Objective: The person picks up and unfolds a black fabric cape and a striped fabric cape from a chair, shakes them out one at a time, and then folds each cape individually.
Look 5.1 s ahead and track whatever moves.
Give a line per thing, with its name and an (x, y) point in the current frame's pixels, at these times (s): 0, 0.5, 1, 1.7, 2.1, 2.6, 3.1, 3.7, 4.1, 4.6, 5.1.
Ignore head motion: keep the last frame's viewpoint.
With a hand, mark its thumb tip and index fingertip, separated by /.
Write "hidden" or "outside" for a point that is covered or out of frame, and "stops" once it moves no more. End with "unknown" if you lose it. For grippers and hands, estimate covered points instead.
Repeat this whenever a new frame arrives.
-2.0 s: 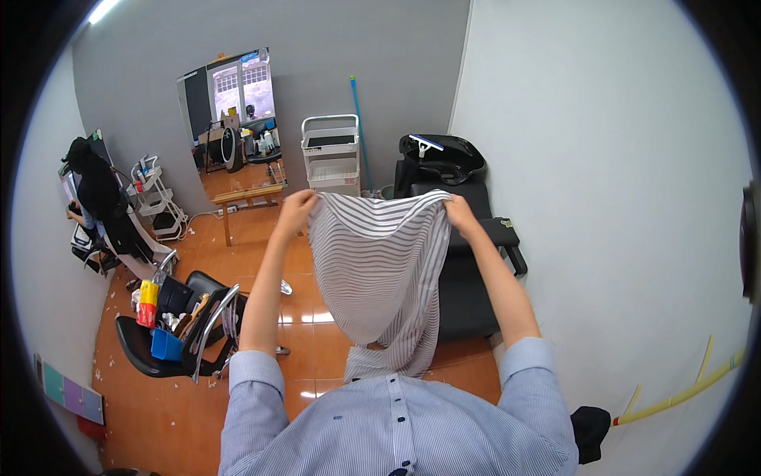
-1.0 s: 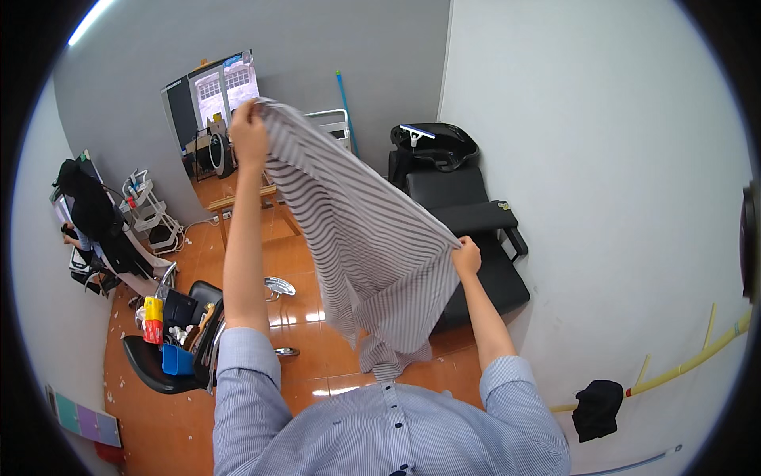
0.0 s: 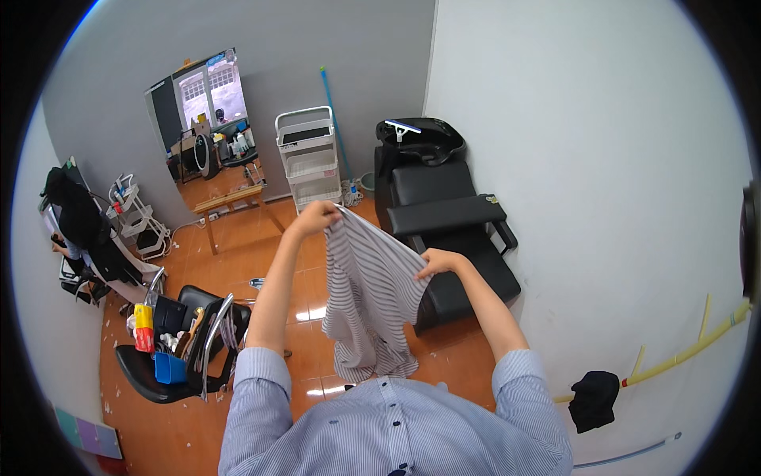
striped fabric cape: (369, 292) (364, 273) (373, 309) (384, 312) (399, 295) (433, 283) (499, 275) (497, 277) (486, 278) (476, 267) (441, 325)
left hand: (339, 217)/(337, 216) (299, 218)/(293, 216) (350, 253)/(353, 257) (363, 248)/(370, 247) (384, 229)/(375, 225) (424, 260)/(420, 256) (453, 293)/(449, 281) (359, 202)/(350, 200) (342, 162)/(338, 169) (304, 122)/(306, 116) (294, 176)/(296, 176)
right hand: (414, 277)/(417, 271) (429, 250)/(433, 256) (370, 239)/(371, 241) (372, 261)/(370, 251) (400, 237)/(395, 230) (498, 194)/(485, 186) (587, 172)/(581, 158) (619, 223)/(618, 213) (612, 225)/(611, 217) (647, 221)/(645, 214) (621, 315)/(620, 304)

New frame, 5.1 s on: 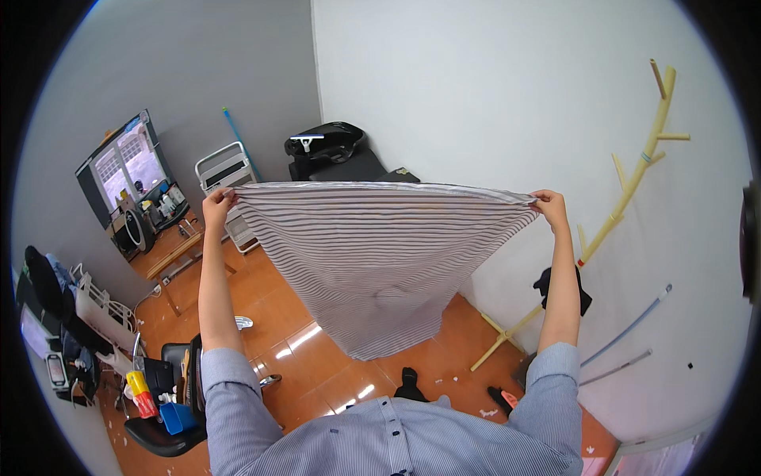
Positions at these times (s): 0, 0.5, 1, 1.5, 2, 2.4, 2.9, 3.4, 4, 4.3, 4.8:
striped fabric cape: (383, 259) (396, 237) (396, 284) (398, 312) (404, 321) (401, 325) (400, 318) (421, 302) (433, 291) (442, 279) (444, 284)
left hand: (232, 189)/(234, 189) (230, 145)/(229, 144) (255, 198)/(256, 204) (360, 194)/(355, 187) (408, 252)/(409, 245) (412, 262)/(413, 255) (394, 267)/(393, 256) (339, 265)/(346, 252) (365, 279)/(383, 276) (367, 252)/(357, 250) (377, 266)/(374, 251)
right hand: (539, 202)/(533, 194) (591, 189)/(589, 183) (548, 255)/(544, 252) (443, 224)/(441, 220) (415, 255)/(415, 246) (414, 264)/(414, 256) (425, 252)/(426, 246) (485, 228)/(486, 220) (496, 197)/(497, 193) (510, 184)/(513, 182) (515, 188)/(518, 187)

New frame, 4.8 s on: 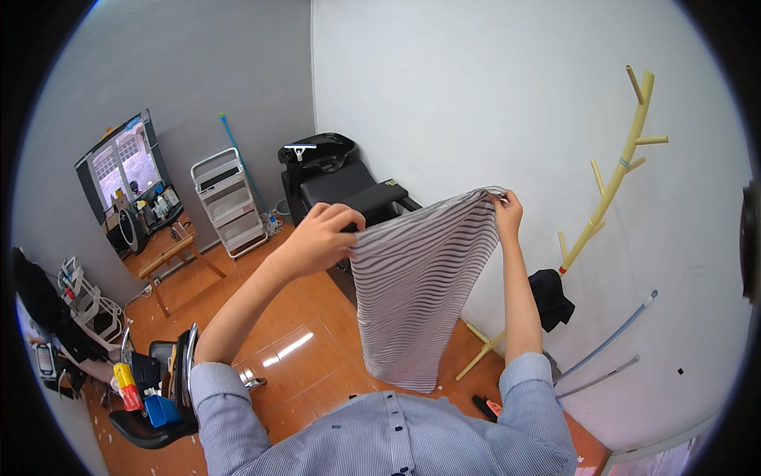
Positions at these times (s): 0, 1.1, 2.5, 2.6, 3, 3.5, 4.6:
striped fabric cape: (419, 283) (419, 309) (420, 319) (420, 319) (429, 321) (429, 315) (438, 239)
left hand: (352, 262)/(349, 247) (368, 298)/(371, 288) (392, 340)/(398, 321) (393, 340)/(397, 323) (407, 333)/(416, 322) (396, 312)/(398, 311) (347, 146)/(343, 144)
right hand: (490, 195)/(494, 194) (472, 249)/(470, 241) (467, 250)/(466, 242) (467, 249)/(466, 242) (470, 253)/(469, 245) (489, 258)/(490, 251) (516, 147)/(520, 146)

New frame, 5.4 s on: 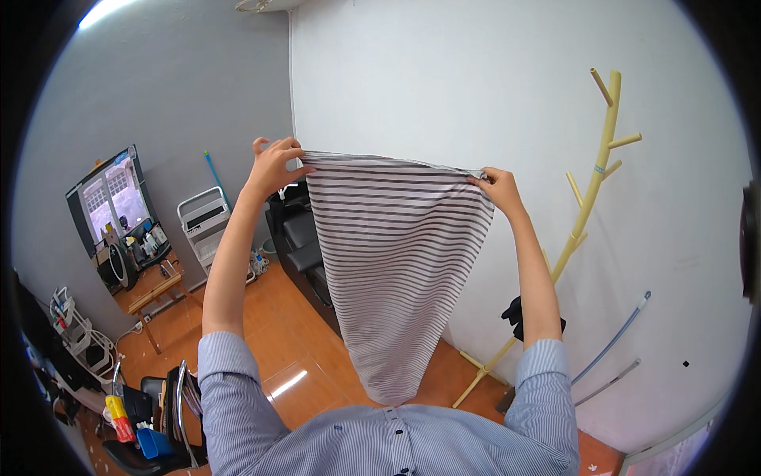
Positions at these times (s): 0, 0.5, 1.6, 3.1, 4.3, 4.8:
striped fabric cape: (395, 262) (395, 264) (382, 259) (364, 327) (365, 342) (366, 329)
left hand: (312, 170)/(303, 158) (312, 173)/(301, 160) (294, 160)/(296, 156) (294, 290)/(300, 290) (332, 305)/(353, 303) (344, 293)/(329, 270)
right hand: (470, 180)/(490, 186) (470, 176)/(476, 180) (446, 152)/(447, 158) (417, 265)/(415, 272) (352, 303)/(357, 297) (381, 278)/(377, 272)

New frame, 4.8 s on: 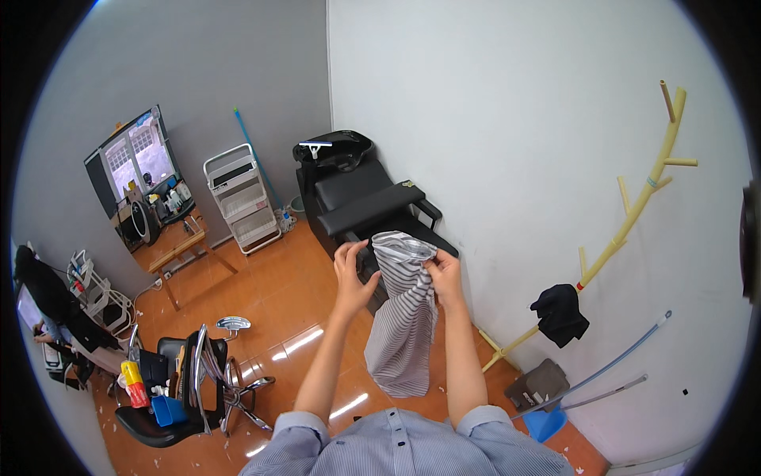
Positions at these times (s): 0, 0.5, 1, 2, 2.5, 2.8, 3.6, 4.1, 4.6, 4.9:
striped fabric cape: (402, 312) (422, 265) (433, 209) (429, 227) (434, 203) (478, 208) (427, 282) (461, 298) (495, 323) (521, 297)
left hand: (383, 273)/(369, 248) (387, 183)/(373, 175) (404, 52)/(389, 46) (463, 281)/(460, 286) (401, 319)/(457, 316) (386, 300)/(419, 269) (419, 241)/(428, 239) (485, 279)/(488, 276) (526, 277)/(527, 281) (555, 253)/(554, 259)
right hand: (423, 260)/(420, 253) (468, 171)/(464, 161) (505, 74)/(506, 67) (468, 99)/(473, 99) (523, 82)/(524, 78) (607, 134)/(601, 123) (525, 331)/(526, 322) (524, 277)/(512, 271) (549, 273)/(531, 272) (567, 250)/(559, 248)

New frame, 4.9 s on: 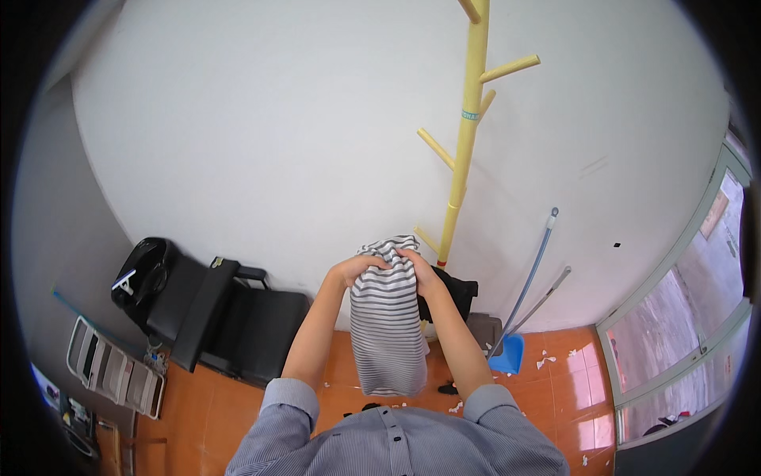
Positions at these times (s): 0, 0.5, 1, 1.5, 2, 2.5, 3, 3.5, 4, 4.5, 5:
striped fabric cape: (388, 314) (379, 262) (403, 270) (408, 283) stops
left hand: (388, 265)/(392, 268) (394, 206)/(398, 212) (424, 231)/(427, 238) (404, 214)/(406, 225) (383, 274)/(386, 269) (311, 370)/(316, 363) (220, 450)/(220, 444) (165, 465)/(165, 459) (134, 422)/(134, 417) (102, 362)/(103, 358) (115, 322)/(116, 319)
right hand: (400, 250)/(390, 253) (415, 205)/(405, 208) (436, 236)/(428, 232) (440, 256)/(435, 257) (444, 281)/(447, 277) (374, 339)/(369, 336) (257, 379)/(251, 382) (184, 396)/(183, 399) (157, 352)/(156, 356) (139, 296)/(138, 300) (138, 292)/(139, 295)

